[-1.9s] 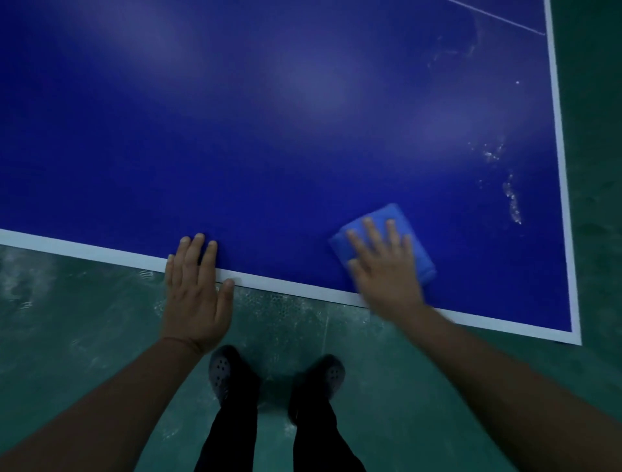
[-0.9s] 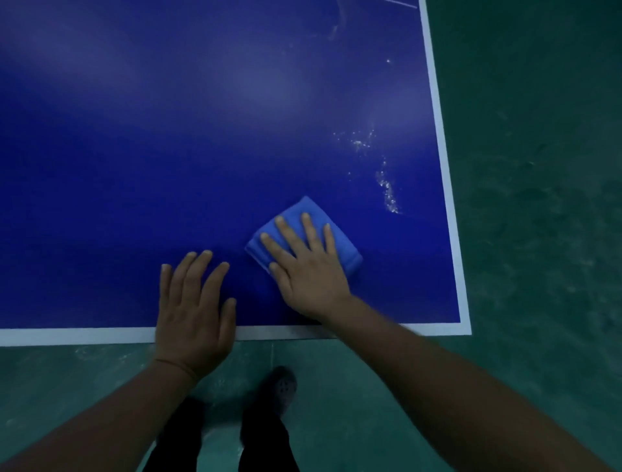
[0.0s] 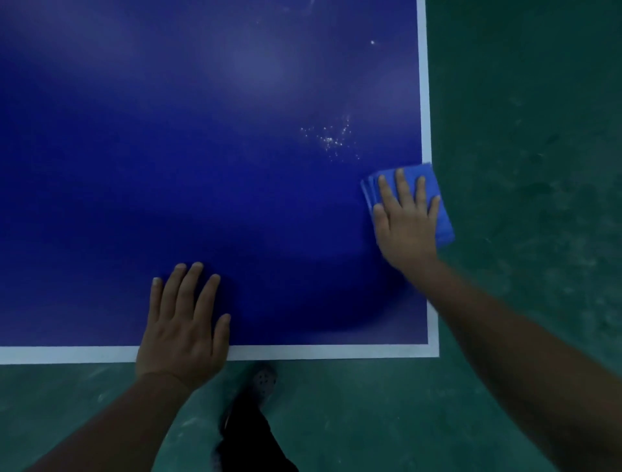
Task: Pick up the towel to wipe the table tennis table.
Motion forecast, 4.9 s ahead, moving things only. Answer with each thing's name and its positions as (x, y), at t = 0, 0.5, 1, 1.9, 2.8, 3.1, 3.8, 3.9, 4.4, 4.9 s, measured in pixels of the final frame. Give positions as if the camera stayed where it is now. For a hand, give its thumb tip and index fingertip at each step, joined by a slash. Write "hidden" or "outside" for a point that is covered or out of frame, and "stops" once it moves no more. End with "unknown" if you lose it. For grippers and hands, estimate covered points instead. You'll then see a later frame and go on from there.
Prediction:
folded blue towel: (408, 208) (374, 271) (396, 246) (261, 87) (381, 142) (365, 182) (391, 87) (384, 78) (394, 91) (364, 90)
left hand: (223, 311)/(206, 278) (220, 309)/(205, 275) (219, 311)/(206, 278) (273, 281)/(238, 270) (269, 284)/(233, 271) (270, 283)/(234, 270) (290, 250)/(247, 249) (311, 208)/(268, 207) (315, 167)/(275, 174) (312, 168)/(275, 177)
right hand: (379, 206)/(385, 180) (340, 263)/(352, 232) (364, 245)/(367, 211) (230, 100)/(216, 70) (359, 158)/(342, 133) (346, 204)/(327, 178) (369, 96)/(352, 75) (366, 93)/(345, 75) (388, 121)/(362, 110) (352, 115)/(329, 97)

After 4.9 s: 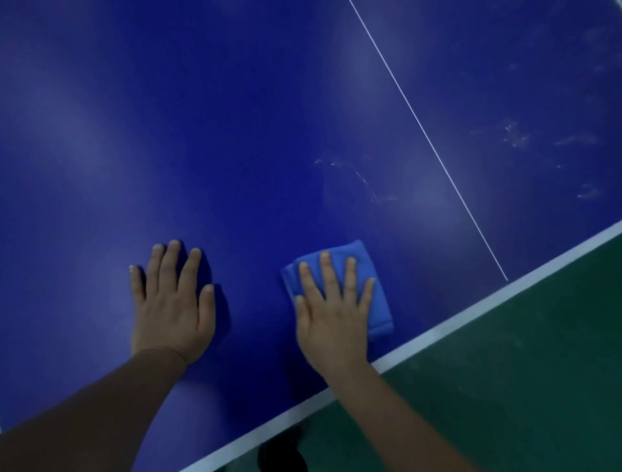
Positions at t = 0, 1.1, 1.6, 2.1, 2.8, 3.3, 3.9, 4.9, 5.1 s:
folded blue towel: (337, 295) (425, 177) (317, 197) (325, 252) (466, 251) (458, 295) (446, 261) (397, 183) (352, 155)
left hand: (205, 283)/(190, 254) (207, 286)/(194, 255) (208, 285)/(196, 255) (205, 282)/(191, 252) (206, 283)/(191, 250) (210, 282)/(191, 248) (345, 273)/(325, 246) (344, 246)/(320, 223) (343, 248)/(320, 223)
right hand: (301, 296)/(309, 263) (398, 162)/(413, 143) (295, 221)/(283, 197) (294, 267)/(292, 234) (440, 232)/(454, 211) (432, 274)/(449, 250) (413, 263)/(412, 231) (374, 200)/(364, 174) (327, 169)/(319, 142)

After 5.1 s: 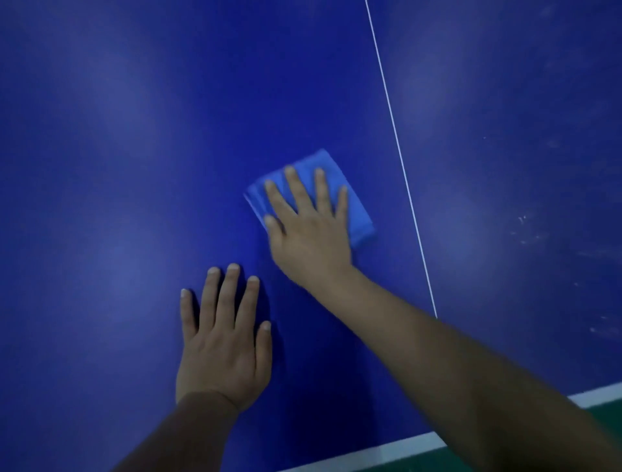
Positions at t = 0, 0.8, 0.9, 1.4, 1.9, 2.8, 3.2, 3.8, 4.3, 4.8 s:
folded blue towel: (310, 206) (447, 180) (519, 196) (492, 210) (500, 280) (427, 383) (447, 375) (455, 230) (418, 55) (399, 57)
left hand: (260, 321)/(247, 279) (259, 322)/(245, 281) (259, 321)/(244, 280) (260, 320)/(244, 279) (262, 319)/(246, 278) (262, 320)/(246, 277) (262, 318)/(244, 276) (325, 251)/(301, 228) (373, 177)/(348, 157) (370, 182)/(345, 161)
right hand: (272, 217)/(275, 181) (417, 172)/(428, 144) (493, 174)/(514, 155) (460, 211)/(461, 178) (463, 267)/(472, 234) (386, 386)/(388, 342) (405, 364)/(414, 325) (421, 241)/(413, 210) (389, 54)/(389, 29) (370, 56)/(369, 30)

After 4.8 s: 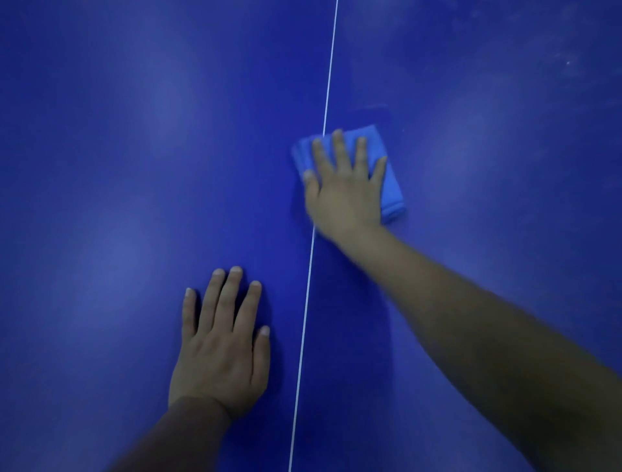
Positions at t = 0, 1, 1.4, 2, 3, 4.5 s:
folded blue towel: (349, 177) (437, 164) (478, 176) (395, 237) (498, 236) outside
left hand: (260, 327)/(250, 286) (264, 328)/(249, 289) (263, 326)/(248, 286) (262, 325)/(247, 285) (259, 322)/(247, 281) outside
right hand: (311, 173)/(322, 142) (405, 148)/(421, 124) (445, 168)/(452, 142) (366, 260)/(352, 227) (458, 222)/(467, 192) (443, 460)/(467, 415)

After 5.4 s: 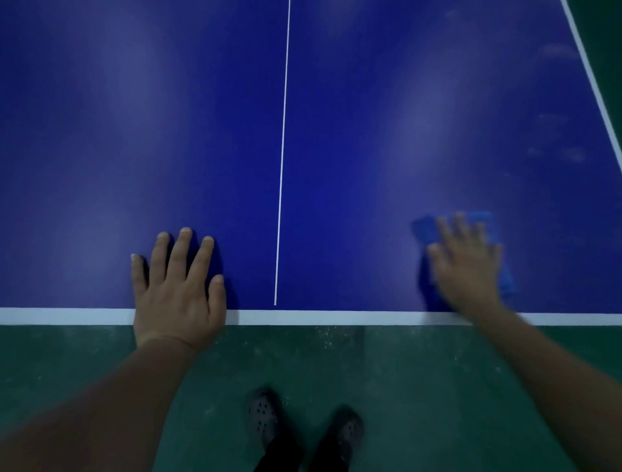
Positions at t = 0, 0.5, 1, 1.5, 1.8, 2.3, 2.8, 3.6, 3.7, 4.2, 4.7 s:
folded blue towel: (465, 256) (415, 269) (352, 281) (409, 275) (484, 275) (568, 278) outside outside outside outside outside
left hand: (213, 274)/(199, 241) (216, 275)/(200, 241) (216, 276)/(200, 241) (220, 277)/(201, 239) (230, 276)/(203, 241) (400, 299)/(379, 263) (491, 289)/(465, 257) (488, 289)/(459, 256) stops
right hand: (436, 244)/(444, 219) (377, 264)/(383, 232) (330, 314)/(309, 287) (377, 270)/(378, 238) (458, 252)/(477, 230) (544, 257)/(556, 238) (615, 220)/(621, 203) (611, 293)/(602, 265) (615, 252)/(612, 227) (597, 213)/(593, 190) outside

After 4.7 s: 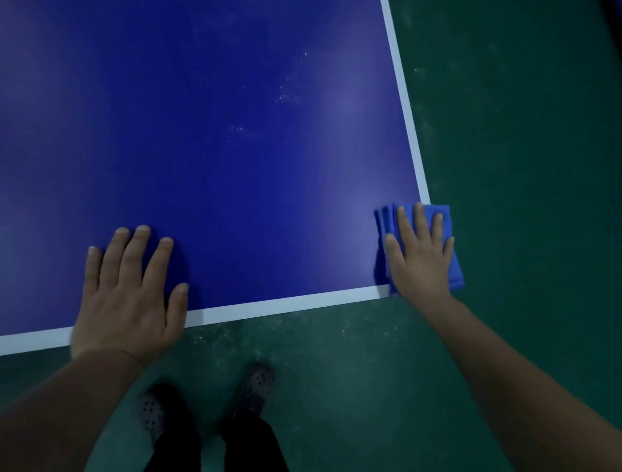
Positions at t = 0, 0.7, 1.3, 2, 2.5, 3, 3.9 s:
folded blue towel: (421, 247) (351, 228) (259, 117) (366, 98) (394, 150) (354, 140) (352, 208)
left hand: (178, 279)/(155, 239) (183, 281)/(160, 240) (180, 277)/(156, 249) (181, 278)/(155, 248) (178, 282)/(153, 244) (176, 272)/(154, 248) (194, 230)/(155, 211)
right hand: (390, 234)/(403, 208) (315, 218)/(328, 187) (220, 107)/(231, 80) (336, 93)/(343, 70) (365, 146)/(370, 123) (326, 149)/(321, 121) (356, 244)/(326, 237)

